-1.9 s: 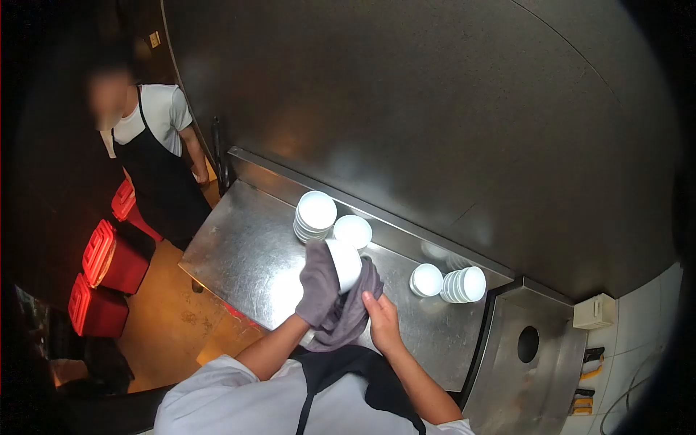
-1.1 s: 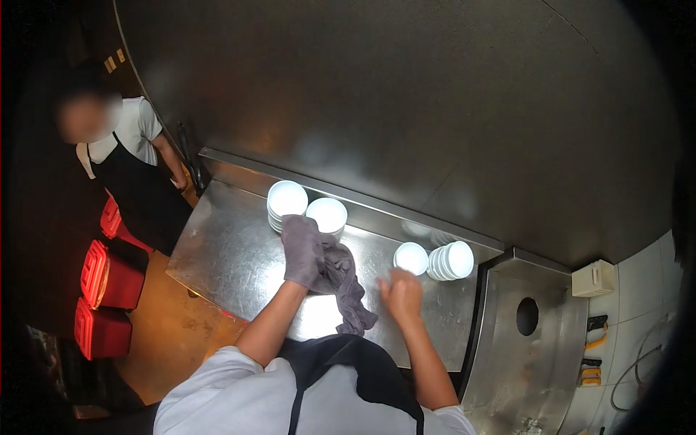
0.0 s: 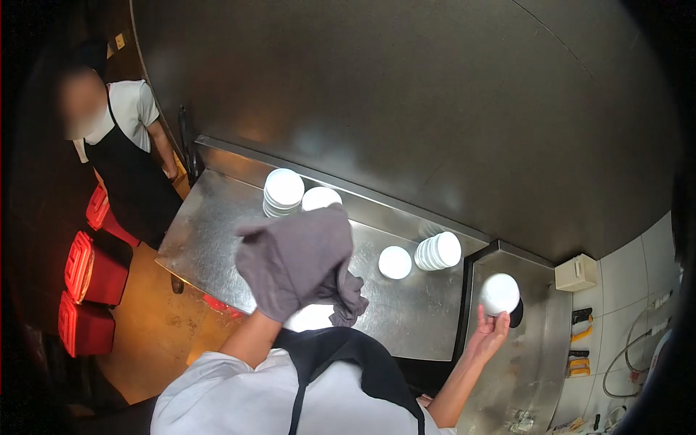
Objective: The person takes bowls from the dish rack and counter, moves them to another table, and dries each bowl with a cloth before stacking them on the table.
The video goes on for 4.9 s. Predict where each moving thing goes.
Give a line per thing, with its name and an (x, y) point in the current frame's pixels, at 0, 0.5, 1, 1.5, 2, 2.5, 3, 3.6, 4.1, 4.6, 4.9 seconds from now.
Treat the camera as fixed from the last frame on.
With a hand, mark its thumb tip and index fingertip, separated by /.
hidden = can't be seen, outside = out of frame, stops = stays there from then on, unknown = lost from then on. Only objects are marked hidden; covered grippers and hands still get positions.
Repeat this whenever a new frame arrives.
gray-purple cloth: (301, 261) (327, 296) (305, 292) (317, 310) (325, 298) (292, 279) (298, 271) (312, 251) (315, 252) (322, 252) (336, 281)
small white bowl: (499, 295) (368, 259) (294, 236) (330, 266) (344, 262) (326, 253) (319, 244) (325, 198) stops
small white bowl: (395, 262) (395, 262) (395, 262) (395, 262) (395, 262) (395, 262) (395, 262) (395, 262) (389, 278) (484, 286) (383, 260)
left hand: (349, 267)/(338, 223) (372, 293)/(369, 248) (305, 247)/(289, 219) (318, 300)/(318, 278) (343, 309)/(343, 289) (314, 267)/(305, 248) (300, 232)/(298, 228) (311, 201)/(310, 198) (310, 206)/(311, 198) (341, 254)/(349, 232) (371, 285)/(371, 260)
right hand: (502, 311)/(500, 304) (360, 305)/(374, 282) (382, 307)/(380, 278) (347, 267)/(334, 269) (352, 289)/(343, 276) (325, 304)/(334, 276) (331, 265)/(326, 256) (354, 295)/(360, 286) (394, 290)/(394, 287) (485, 304)/(485, 299) (373, 290)/(389, 268)

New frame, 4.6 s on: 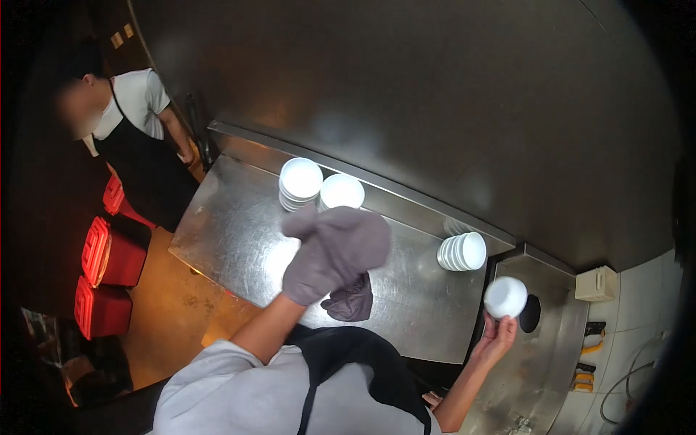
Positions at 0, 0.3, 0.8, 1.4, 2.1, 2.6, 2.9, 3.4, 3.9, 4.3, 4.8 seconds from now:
gray-purple cloth: (337, 256) (350, 290) (266, 248) (299, 262) (317, 276) (306, 275) (320, 279) (290, 280) (292, 278) (287, 282) (281, 279)
small white bowl: (506, 298) (403, 270) (236, 188) (337, 237) (348, 245) (340, 246) (315, 239) (291, 232) stops
small white bowl: (472, 250) (472, 250) (472, 250) (472, 250) (472, 250) (472, 250) (472, 250) (472, 250) (471, 251) (449, 249) (458, 244)
left hand: (358, 258)/(368, 236) (387, 297)/(390, 270) (207, 201)/(211, 180) (324, 271)/(321, 246) (334, 270)/(337, 246) (326, 268)/(327, 255) (331, 274)/(326, 254) (279, 244)/(274, 238) (287, 245)/(282, 241) (281, 259)/(279, 249) (289, 268)/(287, 252)
right hand: (504, 319)/(504, 312) (389, 303)/(408, 282) (363, 313)/(371, 295) (320, 260)/(318, 245) (336, 267)/(337, 249) (334, 304)/(348, 283) (351, 262)/(337, 248) (342, 294)/(345, 285) (459, 263)/(462, 264) (437, 262)/(440, 268) (462, 254)/(461, 252)

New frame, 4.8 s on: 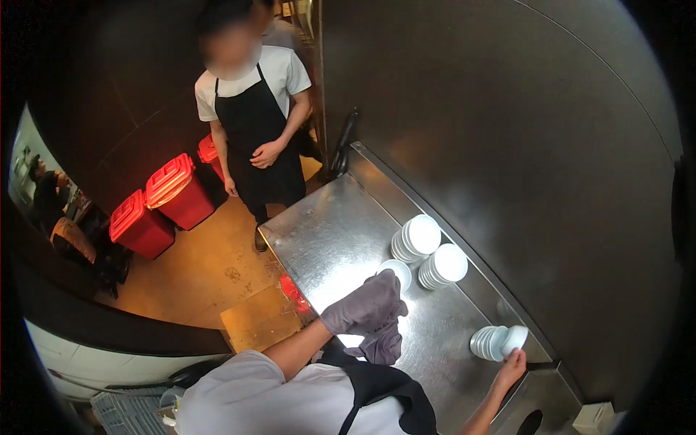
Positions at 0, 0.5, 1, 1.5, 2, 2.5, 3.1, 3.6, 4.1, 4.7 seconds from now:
gray-purple cloth: (372, 312) (407, 328) (362, 271) (386, 301) (405, 318) (371, 325) (375, 311) (373, 306) (374, 298) (381, 323)
small white bowl: (514, 341) (455, 317) (364, 204) (427, 275) (417, 285) (389, 297) (398, 275) stops
small white bowl: (498, 344) (498, 344) (498, 344) (498, 344) (498, 344) (498, 344) (498, 344) (500, 340) (522, 346) (427, 300)
left hand: (384, 306)/(390, 292) (433, 326)/(440, 307) (352, 214)/(339, 189) (406, 313)/(406, 276) (409, 309)/(406, 278) (382, 294)/(383, 291) (386, 274)/(387, 268) (385, 261)/(386, 268) (401, 303)/(401, 285) (406, 327)/(415, 310)
right hand: (516, 350)/(514, 348) (449, 340)/(458, 334) (416, 351)/(420, 340) (417, 302)/(419, 288) (461, 332)/(464, 309) (402, 324)/(394, 321) (476, 341)/(488, 335) (490, 347)/(493, 346) (525, 361)/(527, 352) (425, 340)/(425, 328)

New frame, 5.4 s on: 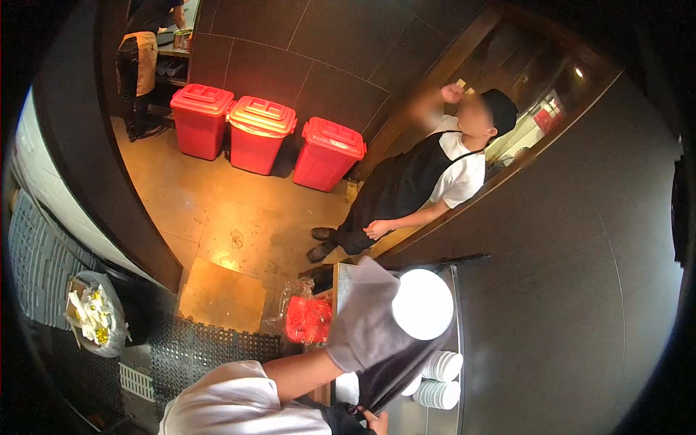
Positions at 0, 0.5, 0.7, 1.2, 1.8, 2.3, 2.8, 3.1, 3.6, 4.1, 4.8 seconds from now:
gray-purple cloth: (375, 332) (387, 372) (386, 371) outside outside (429, 434) (392, 426) (402, 430) (392, 413) (387, 403) (419, 418)
small white bowl: (423, 304) (409, 338) (427, 362) (447, 434) outside (456, 430) (411, 411) (428, 412) (433, 395) (429, 388) (429, 388)
left hand: (416, 326)/(423, 303) (388, 336)/(402, 332) (403, 374)/(413, 367) (442, 428)/(452, 419) outside outside (407, 415)/(411, 402) (433, 410)/(428, 393) (427, 388)/(431, 383) (418, 385)/(418, 380) (432, 422)/(439, 418)
right hand: (359, 411)/(363, 406) (433, 401)/(440, 383) (408, 384)/(419, 368) outside/(459, 430) outside/(431, 430) outside (441, 429)/(435, 416) (436, 430)/(435, 422) outside outside outside

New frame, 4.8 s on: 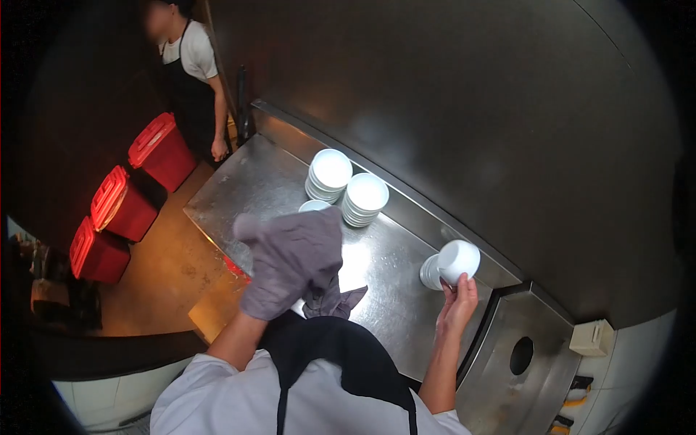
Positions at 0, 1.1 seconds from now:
gray-purple cloth: (296, 261) (249, 282)
small white bowl: (459, 262) (272, 228)
left hand: (326, 250)/(328, 239) (262, 262)/(257, 228)
right hand: (462, 276)/(456, 270) (272, 263)/(254, 234)

